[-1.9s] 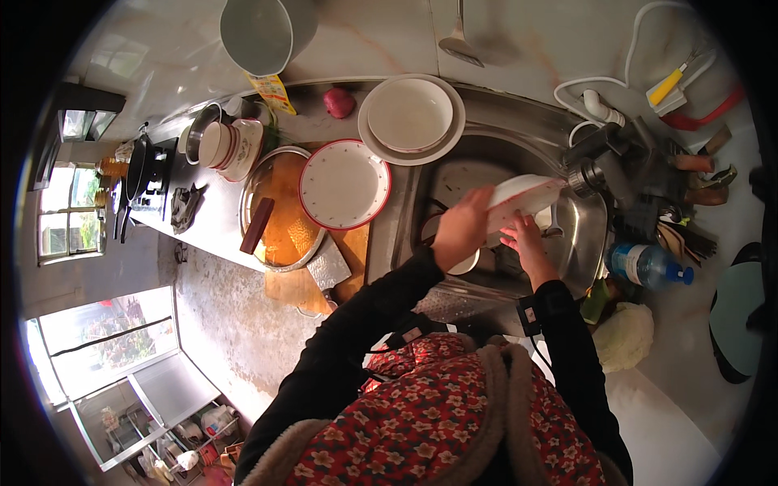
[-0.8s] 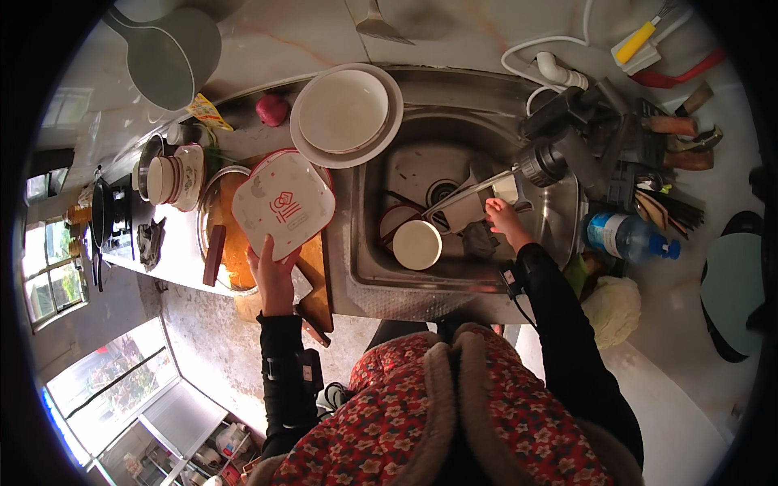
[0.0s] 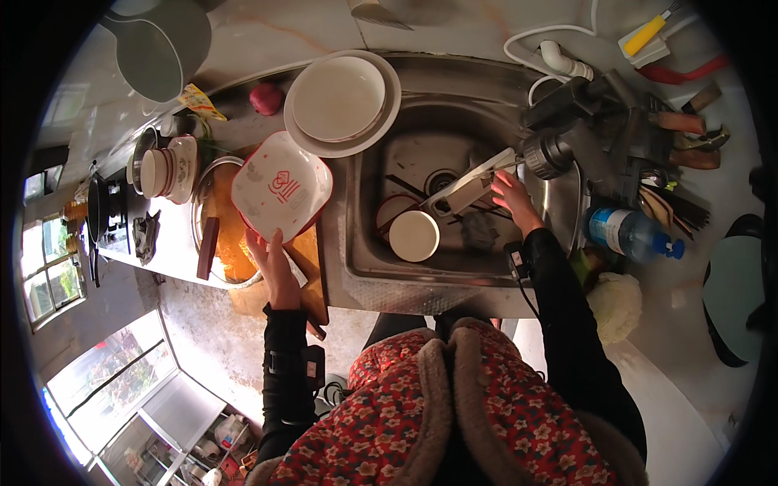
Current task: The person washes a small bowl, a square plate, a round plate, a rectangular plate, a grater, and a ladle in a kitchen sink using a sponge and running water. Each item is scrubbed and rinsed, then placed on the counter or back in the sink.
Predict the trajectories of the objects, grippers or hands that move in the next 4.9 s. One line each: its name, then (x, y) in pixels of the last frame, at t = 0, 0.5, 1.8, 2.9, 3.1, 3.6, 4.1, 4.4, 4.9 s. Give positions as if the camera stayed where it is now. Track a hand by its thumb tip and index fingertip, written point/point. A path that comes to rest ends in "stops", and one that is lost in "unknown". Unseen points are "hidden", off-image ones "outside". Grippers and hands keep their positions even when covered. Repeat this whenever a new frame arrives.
small white bowl: (415, 236) (415, 236) (460, 197) (509, 223) stops
white plastic grater frame: (474, 187) (473, 192) (473, 192) (473, 192) (473, 192) (466, 191) (468, 183) (455, 179) (469, 188)
left hand: (277, 229)/(253, 221) (263, 250)/(241, 245) (426, 226)/(405, 196) (411, 219)/(394, 200) (408, 219)/(393, 200) (413, 225)/(404, 210) (448, 222)/(439, 190) (456, 217)/(454, 190) (432, 208)/(409, 184)
right hand: (493, 180)/(493, 176) (487, 224)/(485, 213) (462, 212)/(458, 207) (528, 220)/(532, 219) (522, 206)/(523, 199) (465, 201)/(477, 181) (464, 201)/(465, 191) (477, 188)/(469, 174) (520, 175)/(505, 168)

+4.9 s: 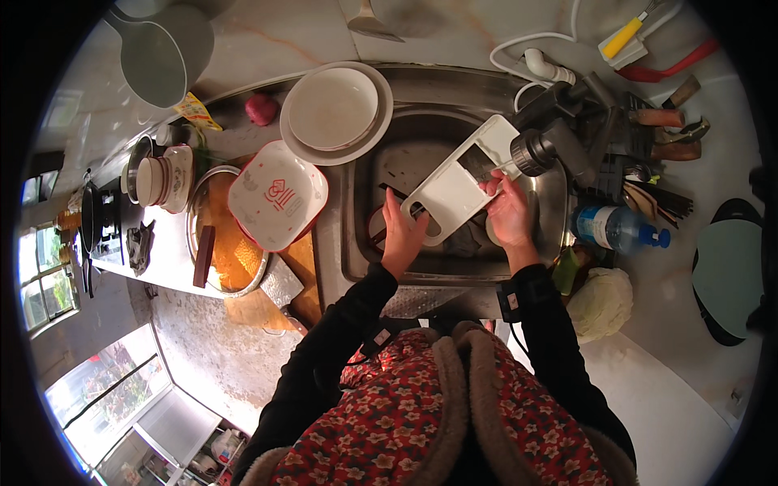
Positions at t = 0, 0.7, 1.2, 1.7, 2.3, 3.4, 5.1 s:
white plastic grater frame: (463, 179) (473, 167) (490, 134) (448, 159) (408, 145) (472, 148) (470, 146)
gray scrubbing cloth: (462, 243) (462, 243) (462, 243) (462, 243) (464, 241) (453, 211) (456, 215)
left hand: (423, 214)/(401, 191) (448, 193)/(456, 188) (461, 172)/(470, 167) (438, 195)/(451, 185) (411, 196)/(424, 184) (435, 194)/(443, 195) (436, 190)/(449, 189)
right hand: (507, 178)/(493, 172) (528, 157)/(517, 143) (543, 141)/(533, 120) (488, 159)/(484, 141) (463, 241)/(468, 238) (456, 223)/(449, 210) (460, 229)/(457, 221)

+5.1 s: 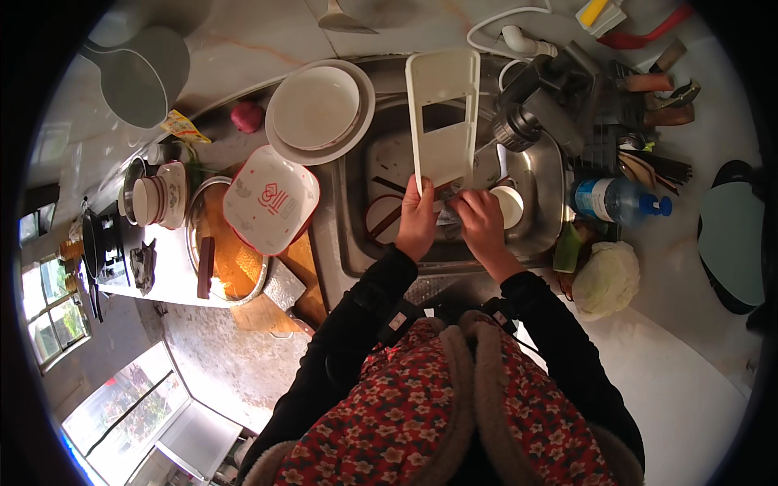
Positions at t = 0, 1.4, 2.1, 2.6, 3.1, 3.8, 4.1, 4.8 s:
white plastic grater frame: (442, 125) (461, 125) (430, 121) (438, 116) (421, 120) (440, 125) (451, 130) (461, 179)
gray scrubbing cloth: (450, 200) (462, 177) (495, 188) (456, 199) (465, 183) (483, 194) (444, 170) (482, 150)
left hand: (427, 178)/(440, 175) (432, 182)/(443, 178) (420, 173)/(431, 163) (424, 171)/(434, 160) (419, 171)/(430, 165) (426, 177)/(437, 165) (433, 188)/(445, 183) (437, 215)/(448, 211)
right hand: (456, 214)/(452, 206) (463, 192)/(460, 180) (498, 191)/(504, 179) (467, 202)/(464, 187) (466, 201)/(469, 184) (491, 191)/(491, 176) (453, 192)/(448, 176) (489, 138)/(495, 121)

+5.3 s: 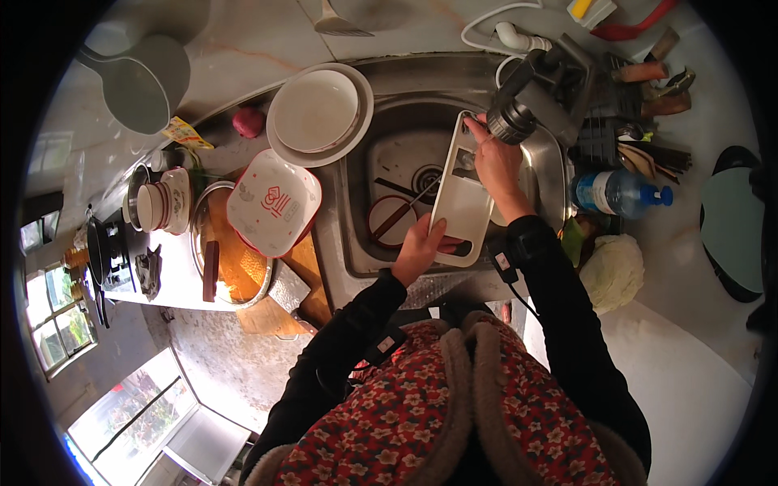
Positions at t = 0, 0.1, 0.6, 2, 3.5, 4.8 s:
white plastic grater frame: (466, 190) (465, 191) (464, 195) (461, 203) (477, 163) (410, 123)
gray scrubbing cloth: (477, 129) (475, 144) (475, 139) (488, 169) (505, 205) hidden
left hand: (443, 221)/(449, 221) (443, 222)/(449, 224) (441, 228)/(444, 229) (433, 228)/(437, 228) (458, 166)/(462, 150) (433, 151)/(433, 136)
right hand: (485, 144)/(471, 127) (482, 147)/(468, 131) (478, 147)/(470, 137) (502, 179)/(492, 165) (495, 214)/(504, 184) (468, 174)/(463, 171)

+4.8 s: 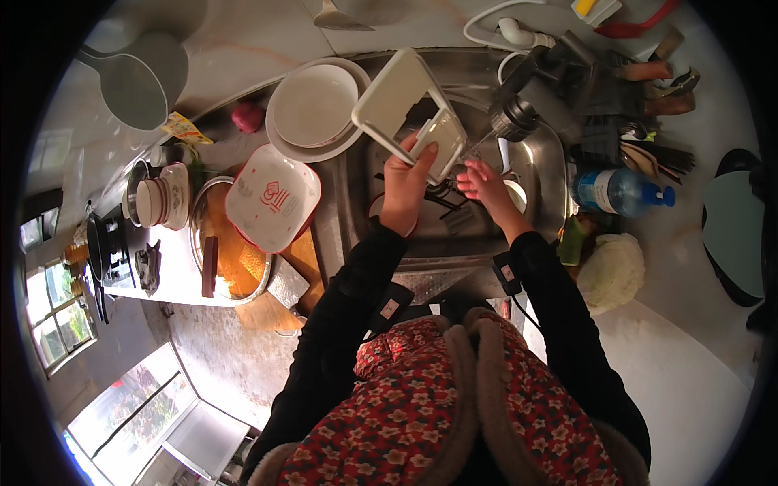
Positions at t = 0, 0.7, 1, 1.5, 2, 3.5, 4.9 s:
white plastic grater frame: (411, 118) (352, 165) (356, 160) (367, 156) (379, 153) (441, 181) (429, 170)
gray grater blade insert: (458, 217) (456, 235) (455, 242) (461, 213) (488, 189) (440, 168) (457, 157)
left hand: (434, 147)/(434, 132) (352, 178)/(362, 162) (349, 172)/(360, 154) unknown
right hand: (469, 170)/(464, 167) (470, 229)/(467, 225) (455, 245)/(464, 238) (464, 219)/(465, 210) (498, 198)/(488, 181) (469, 157)/(470, 133) (475, 179)/(483, 153)

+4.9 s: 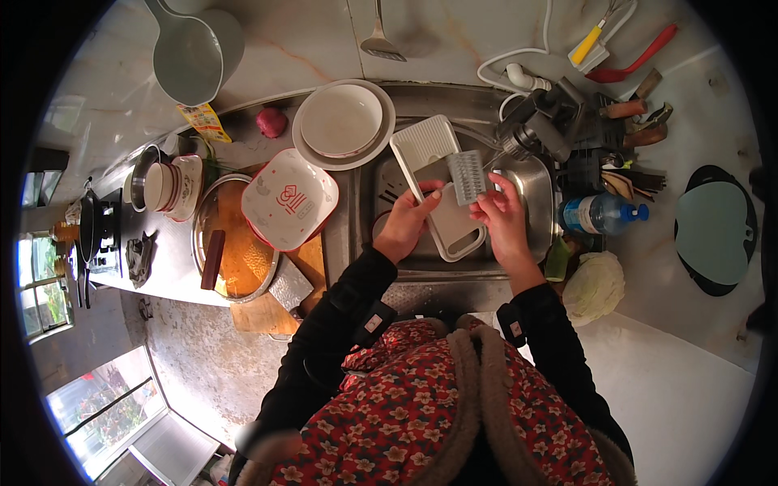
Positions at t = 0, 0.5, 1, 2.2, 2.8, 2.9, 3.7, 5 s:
white plastic grater frame: (439, 188) (439, 183) (440, 182) (438, 196) (446, 202) (446, 204) (453, 212) (447, 209)
gray grater blade insert: (467, 176) (453, 175) (451, 175) (443, 179) (449, 185) (449, 185) (454, 193) (450, 195)
left hand: (436, 191)/(441, 187) (431, 187)/(442, 182) (433, 187)/(442, 177) (431, 178)/(428, 173) (431, 177)/(434, 181) (433, 178)/(435, 182) (445, 205)/(443, 188) (436, 214)/(436, 183)
right hand: (479, 198)/(485, 177) (456, 197)/(473, 174) (453, 198)/(472, 175) (465, 183)/(460, 174) (466, 180)/(460, 177) (466, 180)/(461, 176) (470, 188)/(474, 171) (463, 217)/(466, 202)

